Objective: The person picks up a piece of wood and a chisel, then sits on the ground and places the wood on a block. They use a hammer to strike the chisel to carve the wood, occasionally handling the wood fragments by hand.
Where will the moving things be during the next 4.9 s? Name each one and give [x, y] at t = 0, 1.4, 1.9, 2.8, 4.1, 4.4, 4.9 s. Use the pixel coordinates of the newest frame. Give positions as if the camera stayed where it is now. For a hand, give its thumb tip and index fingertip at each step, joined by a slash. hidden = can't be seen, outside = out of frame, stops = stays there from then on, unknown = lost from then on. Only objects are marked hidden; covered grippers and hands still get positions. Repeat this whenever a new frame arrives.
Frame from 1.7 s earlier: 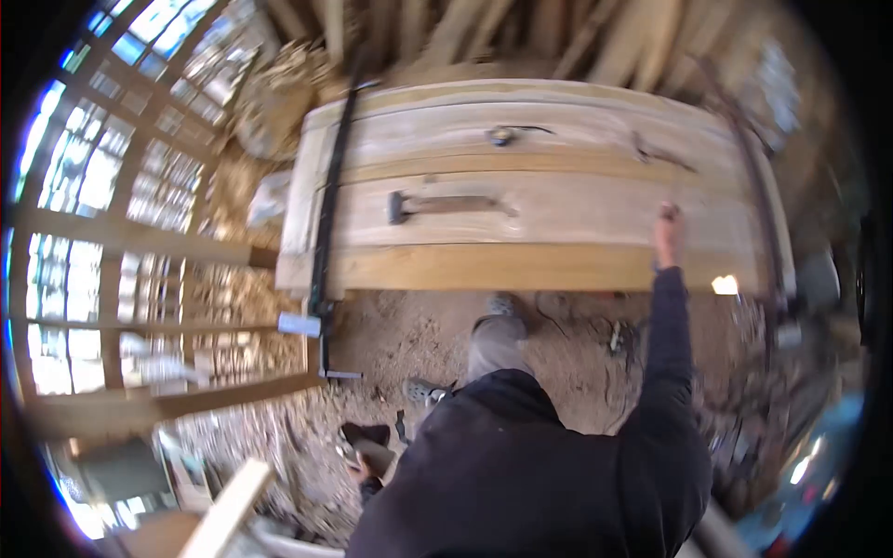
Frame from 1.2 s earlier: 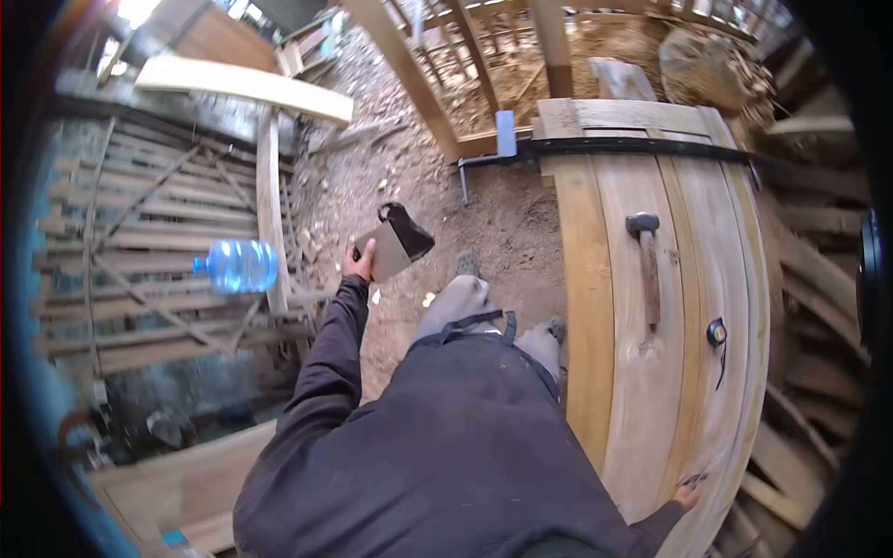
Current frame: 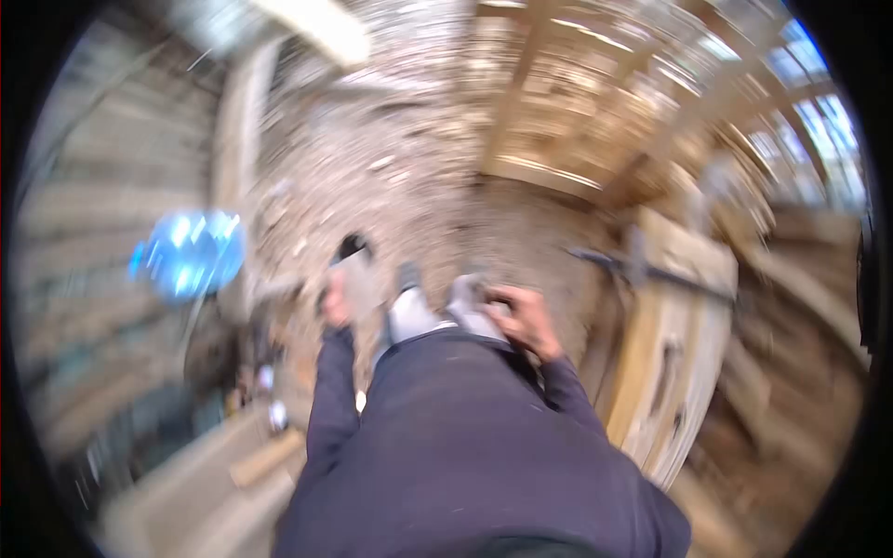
blue-handled chisel: hidden [412, 279] [375, 351] [309, 340] [342, 275] [338, 270] [344, 265]
claw hammer with wooden handle: [513, 328] [473, 321] [388, 356] [315, 322] [337, 264] [331, 259] [335, 255]
black plastic bag: [353, 248] [440, 249] [344, 340] [310, 369] [337, 267] stops
small square wood piece: [357, 283] [426, 299] [373, 323] hidden [346, 278] [340, 273] [344, 269]
rectangular wooden block: hidden hidden hidden hidden [263, 228] [268, 212] [295, 232]
left hand: [333, 275]/[345, 266] [404, 293]/[411, 261] [357, 327]/[368, 319] [294, 354]/[295, 345] [344, 283]/[346, 276] [340, 278]/[342, 271] [344, 272]/[348, 270]
right hand: [486, 310]/[486, 295] [435, 289]/[420, 270] [392, 371]/[370, 357] [329, 197]/[328, 183] [259, 236]/[261, 226] [260, 222]/[261, 214] [297, 238]/[278, 229]

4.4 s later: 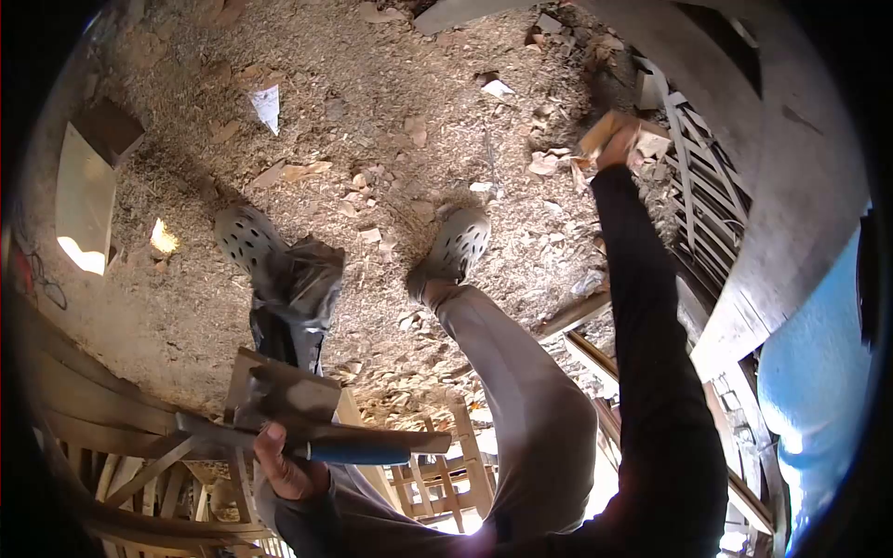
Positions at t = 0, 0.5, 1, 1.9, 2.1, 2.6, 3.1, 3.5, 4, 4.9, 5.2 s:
blue-handled chisel: [296, 448] [301, 419] [308, 428] [301, 540] [300, 537] [237, 469] [289, 446] [313, 446] [273, 465] [217, 496] [156, 430]
claw hammer with wooden handle: [342, 437] [348, 418] [311, 435] [276, 537] [267, 528] [225, 457] [253, 425] [282, 415] [244, 455] [194, 485] [148, 416]
black plastic bag: [297, 300] [310, 297] [229, 336] [277, 528] [297, 526] [243, 453] [285, 394] [331, 401] [237, 472] [228, 497] [229, 453]
small square wood piece: [283, 395] [294, 365] [327, 320] [313, 503] [315, 503] [255, 418] [297, 409] [344, 423] [302, 388] [258, 440] [224, 382]
rectangular wooden block: [619, 138] [530, 137] [501, 180] [121, 458] [163, 441] [212, 370] [213, 332] [214, 334] [213, 339] stops
left hand: [267, 431]/[285, 408] [278, 395]/[283, 375] [269, 428]/[256, 399] [294, 549]/[291, 543] [306, 547]/[299, 543] [258, 483]/[272, 464] [310, 450]/[312, 425] [339, 466]/[343, 436] [293, 501]/[295, 486] [221, 518]/[233, 504] [231, 466]/[241, 454]
right hand: [634, 116]/[633, 122] [516, 128]/[579, 115] [547, 173]/[519, 160] [129, 476]/[115, 482] [152, 451]/[163, 465] [204, 383]/[228, 394] [205, 345]/[219, 363] [206, 347]/[220, 367] [209, 357]/[224, 362] [203, 495]/[206, 494] [158, 426]/[155, 419]

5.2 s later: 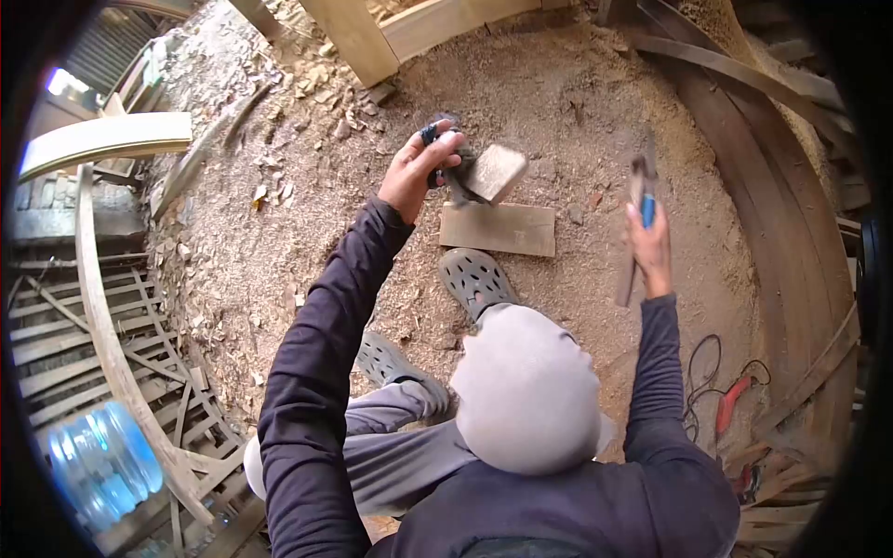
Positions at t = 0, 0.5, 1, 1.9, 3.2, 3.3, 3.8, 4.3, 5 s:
blue-handled chisel: [647, 195] [627, 249] stops
claw hammer with wooden handle: [632, 230] [603, 232] stops
black plastic bag: [446, 156] [439, 168] [427, 181] [415, 185] [424, 184] [424, 184] [360, 181] [347, 218] [347, 218]
small square wood piece: [494, 173] [471, 127] [471, 127] [471, 127] [471, 127] [471, 127] [471, 127] [469, 126] [523, 214]
left hand: [444, 138]/[446, 123] [389, 122]/[403, 115] [378, 185]/[373, 158] [391, 207]/[372, 160] [385, 217]/[374, 176] [385, 217]/[374, 176] [340, 208]/[306, 180] [376, 248]/[348, 261] [412, 257]/[379, 254]
right hand: [629, 204]/[634, 206] [587, 232]/[614, 211] [468, 159]/[468, 151] [447, 149]/[446, 130] [418, 189]/[414, 186] [407, 186]/[402, 184] [367, 209]/[345, 204] [455, 146]/[480, 113] [519, 237]/[540, 190]

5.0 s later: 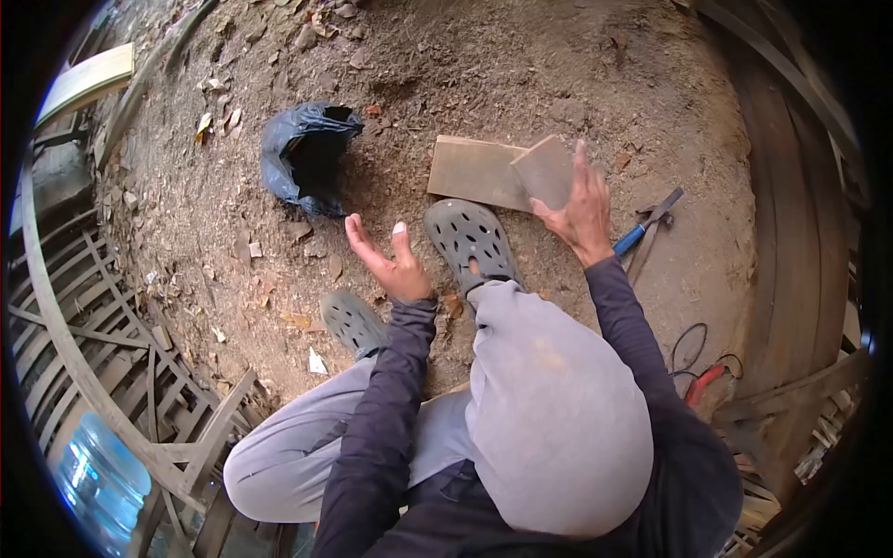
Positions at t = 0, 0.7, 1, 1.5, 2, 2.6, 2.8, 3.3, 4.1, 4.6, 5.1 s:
left hand: [395, 223]/[349, 213] [395, 223]/[355, 208] [410, 228]/[374, 206] [456, 148]/[420, 104] [519, 280]/[528, 242] [486, 344]/[487, 312] [451, 428]/[444, 382] [338, 384]/[308, 370] [400, 266]/[384, 258] [377, 279]/[365, 271] [354, 302]/[344, 294]
right hand: [537, 203]/[576, 149] [547, 193]/[610, 144] [544, 190]/[608, 143] [522, 121]/[534, 87] [562, 266]/[558, 230] [595, 398]/[583, 381] [573, 372]/[572, 357] [585, 366]/[573, 354] [552, 336]/[538, 330] [534, 316]/[534, 314] [578, 318]/[585, 316]

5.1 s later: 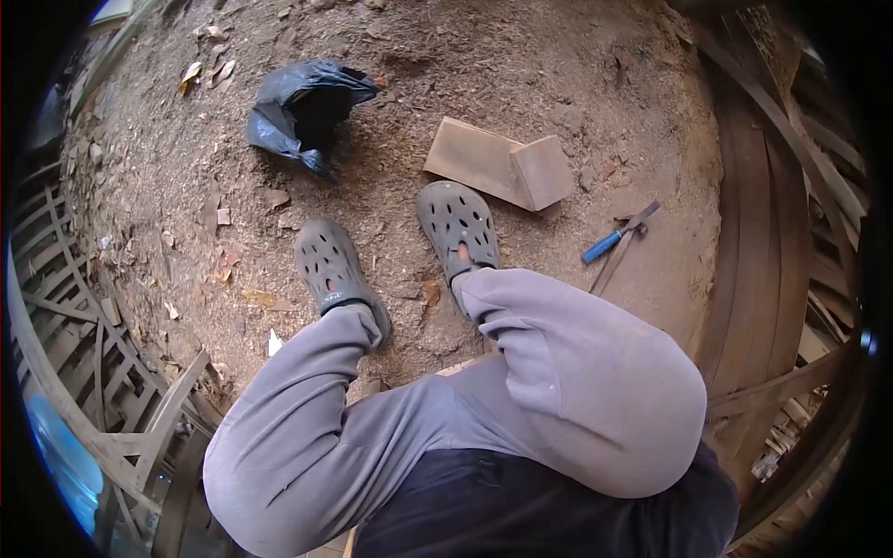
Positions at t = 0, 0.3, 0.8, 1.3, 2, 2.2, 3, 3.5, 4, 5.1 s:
blue-handled chisel: [619, 234] [619, 234] [619, 234] [619, 234] [625, 232] [638, 217] [606, 129] [613, 137] [563, 100] [593, 132]
claw hammer with wooden handle: [615, 258] [615, 258] [615, 258] [615, 258] [615, 258] [615, 258] [619, 258] [651, 292] stops
small square wood piece: [541, 172] [545, 168] [523, 157] [521, 163] [542, 170] stops
left hand: [326, 282]/[314, 272] [229, 358]/[221, 345] [456, 171]/[446, 121] [509, 173]/[523, 146] [559, 209]/[592, 161] [607, 244]/[655, 237] [691, 114]/[661, 130] [685, 137]/[669, 117] [584, 19]/[604, 26] [589, 44]/[611, 27]
right hand: [570, 309]/[574, 308] [551, 186]/[581, 145] [501, 172]/[575, 133] [587, 227]/[633, 210] [621, 238]/[616, 249] [647, 248]/[637, 258] [617, 261]/[626, 265] [657, 291]/[648, 291] stops

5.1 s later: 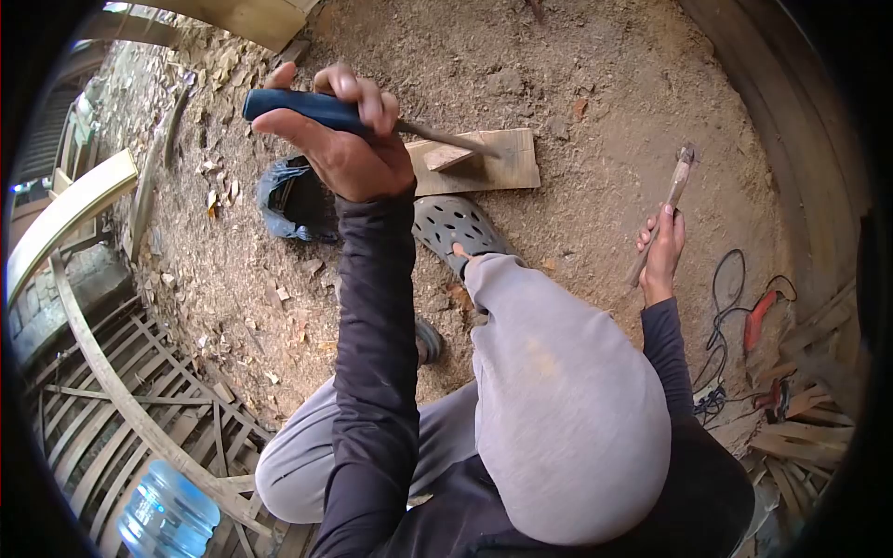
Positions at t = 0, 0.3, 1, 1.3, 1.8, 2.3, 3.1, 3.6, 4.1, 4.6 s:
blue-handled chisel: [380, 123] [405, 136] [422, 140] [424, 141] [435, 138] [439, 140] [482, 90] [479, 87] [479, 94] [469, 78]
claw hammer with wooden handle: [667, 213] [663, 213] [663, 213] [661, 211] [662, 209] [662, 208] [706, 166] hidden [658, 122] hidden
left hand: [251, 125]/[288, 69] [369, 89]/[380, 117] [408, 106]/[409, 133] [431, 106]/[431, 133] [450, 103]/[448, 136] [469, 98]/[457, 138] [510, 59]/[499, 92] [505, 58]/[496, 91] [500, 59]/[485, 100] [492, 58]/[486, 92]
right hand: [669, 206]/[660, 213] [666, 207]/[656, 212] [667, 205]/[657, 206] [665, 203]/[655, 206] [664, 202]/[655, 204] [662, 200]/[654, 202] [708, 201]/[692, 132] unknown

